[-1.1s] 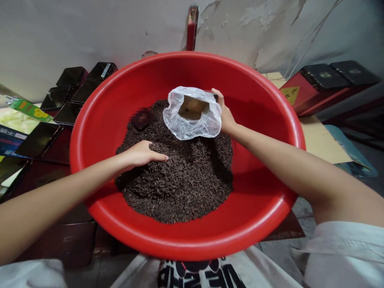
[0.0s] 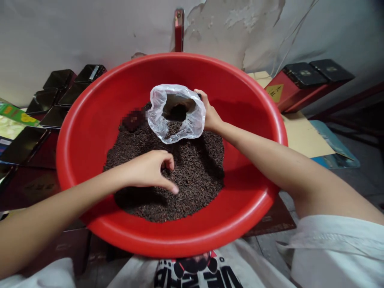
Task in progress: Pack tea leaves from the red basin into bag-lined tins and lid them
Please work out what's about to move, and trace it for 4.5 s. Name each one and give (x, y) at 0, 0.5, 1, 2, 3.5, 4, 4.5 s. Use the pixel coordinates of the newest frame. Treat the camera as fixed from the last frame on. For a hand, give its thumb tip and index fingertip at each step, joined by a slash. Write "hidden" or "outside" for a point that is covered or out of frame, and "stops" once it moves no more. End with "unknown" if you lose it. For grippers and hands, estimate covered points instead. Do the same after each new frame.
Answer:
left hand: (178, 180)/(173, 163) (165, 168)/(159, 144) (186, 148)/(184, 132) (180, 183)/(178, 148) (176, 128)/(176, 120) unknown

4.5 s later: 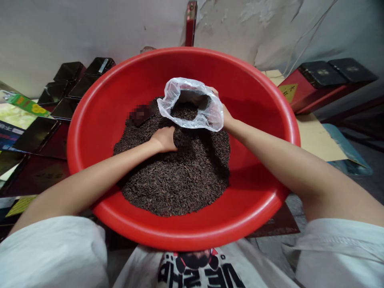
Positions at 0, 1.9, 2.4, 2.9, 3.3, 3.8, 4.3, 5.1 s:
red tea tin lined with a clear plastic bag: (191, 105) (188, 103) (187, 107) (186, 111) (184, 105) (189, 106) (179, 113) (181, 114)
left hand: (178, 149)/(175, 134) (208, 141)/(205, 142) (192, 167)/(196, 138) (193, 183)/(196, 167) (206, 145)/(205, 129) (201, 133)/(202, 110) (160, 170)/(154, 148) (168, 176)/(163, 155)

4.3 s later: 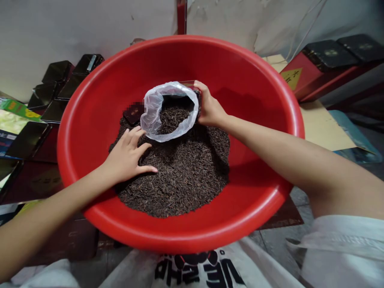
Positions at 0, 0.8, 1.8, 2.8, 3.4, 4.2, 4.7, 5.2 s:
red tea tin lined with a clear plastic bag: (173, 109) (176, 110) (177, 110) (185, 105) (175, 110) (177, 111) (178, 105) (199, 50)
left hand: (156, 170)/(150, 147) (163, 176)/(159, 154) (182, 200)/(190, 168) (186, 119)/(183, 107) (176, 181)/(176, 164) (177, 176)/(176, 172) (196, 92)/(190, 84) (152, 78)/(144, 64)
right hand: (187, 118)/(191, 85) (190, 120)/(192, 86) (190, 119)/(191, 85) (189, 120)/(191, 85) (189, 120)/(190, 86) (190, 120)/(191, 86) (189, 118)/(193, 83) (190, 95)/(204, 67)

